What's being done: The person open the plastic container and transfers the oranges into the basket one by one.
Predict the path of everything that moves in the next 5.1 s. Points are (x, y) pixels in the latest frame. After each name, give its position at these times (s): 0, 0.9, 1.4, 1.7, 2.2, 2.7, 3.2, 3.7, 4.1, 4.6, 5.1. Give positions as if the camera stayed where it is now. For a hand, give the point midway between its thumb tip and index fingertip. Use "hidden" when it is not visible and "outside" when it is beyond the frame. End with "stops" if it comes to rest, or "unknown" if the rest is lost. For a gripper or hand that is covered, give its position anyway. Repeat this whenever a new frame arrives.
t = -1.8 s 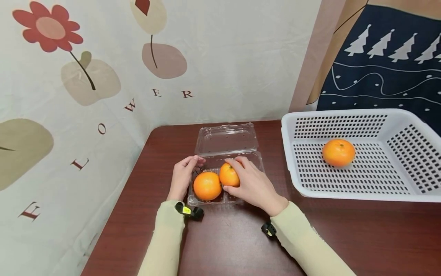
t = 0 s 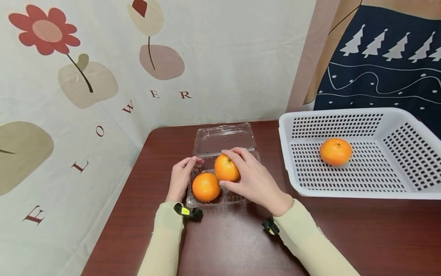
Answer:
round orange fruit: (227, 169) (231, 164) (232, 163) (233, 163) (234, 163) (236, 163) (238, 160) (240, 157) (243, 155) (245, 154) (246, 153)
right hand: (215, 168) (216, 166) (219, 162) (220, 162) (221, 162) (222, 160) (224, 158) (226, 155) (229, 154) (232, 152) (232, 151)

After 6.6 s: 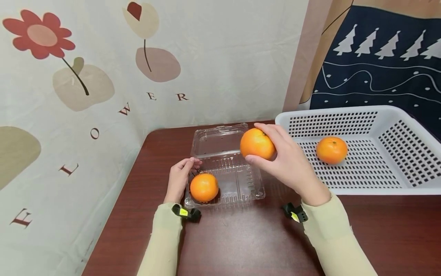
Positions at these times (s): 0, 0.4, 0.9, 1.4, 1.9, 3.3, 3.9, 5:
round orange fruit: (257, 146) (261, 142) (266, 141) (273, 140) (278, 140) (288, 140) (295, 141) (299, 154)
right hand: (245, 143) (249, 140) (254, 137) (261, 137) (266, 136) (275, 137) (284, 138) (285, 152)

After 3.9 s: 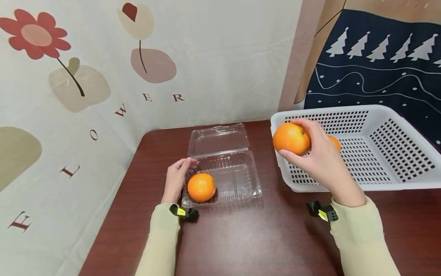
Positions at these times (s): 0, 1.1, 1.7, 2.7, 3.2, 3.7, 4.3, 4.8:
round orange fruit: (291, 140) (295, 152) (295, 157) (302, 159) (309, 159) (317, 160) (324, 163) (335, 166)
right hand: (281, 137) (281, 151) (281, 156) (287, 159) (293, 159) (300, 161) (309, 167) (318, 171)

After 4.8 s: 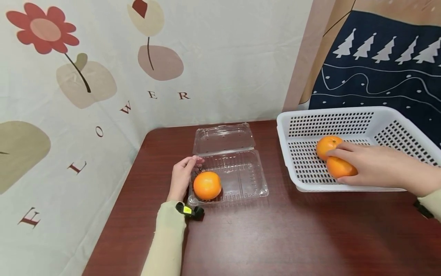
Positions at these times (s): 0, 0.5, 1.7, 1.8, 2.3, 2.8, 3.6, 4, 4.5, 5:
round orange fruit: (342, 166) (356, 165) (370, 137) (372, 135) (370, 130) (361, 129) (355, 132) (356, 135) stops
right hand: (325, 170) (341, 170) (355, 142) (357, 140) (356, 131) (345, 129) (340, 129) (341, 130) stops

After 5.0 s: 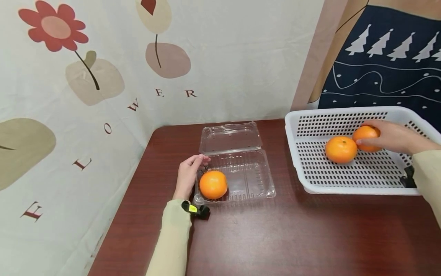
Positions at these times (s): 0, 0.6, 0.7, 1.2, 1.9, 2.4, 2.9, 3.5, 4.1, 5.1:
round orange fruit: (368, 139) (367, 140) (367, 141) (368, 142) (368, 144) (369, 146) (371, 147) stops
right hand: (355, 132) (355, 135) (354, 135) (355, 137) (354, 138) (354, 143) (355, 144) (354, 144) (356, 146) (360, 129)

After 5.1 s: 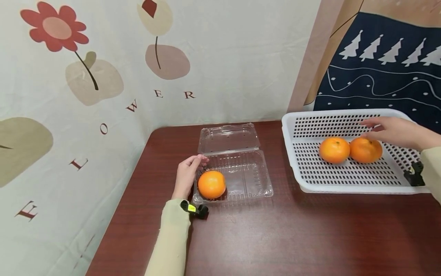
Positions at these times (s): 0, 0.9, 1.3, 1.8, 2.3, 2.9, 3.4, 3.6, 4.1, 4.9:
right hand: (354, 131) (326, 121) (310, 120) (294, 128) (281, 143) (262, 148) (252, 154) (250, 157) (242, 164) (225, 178)

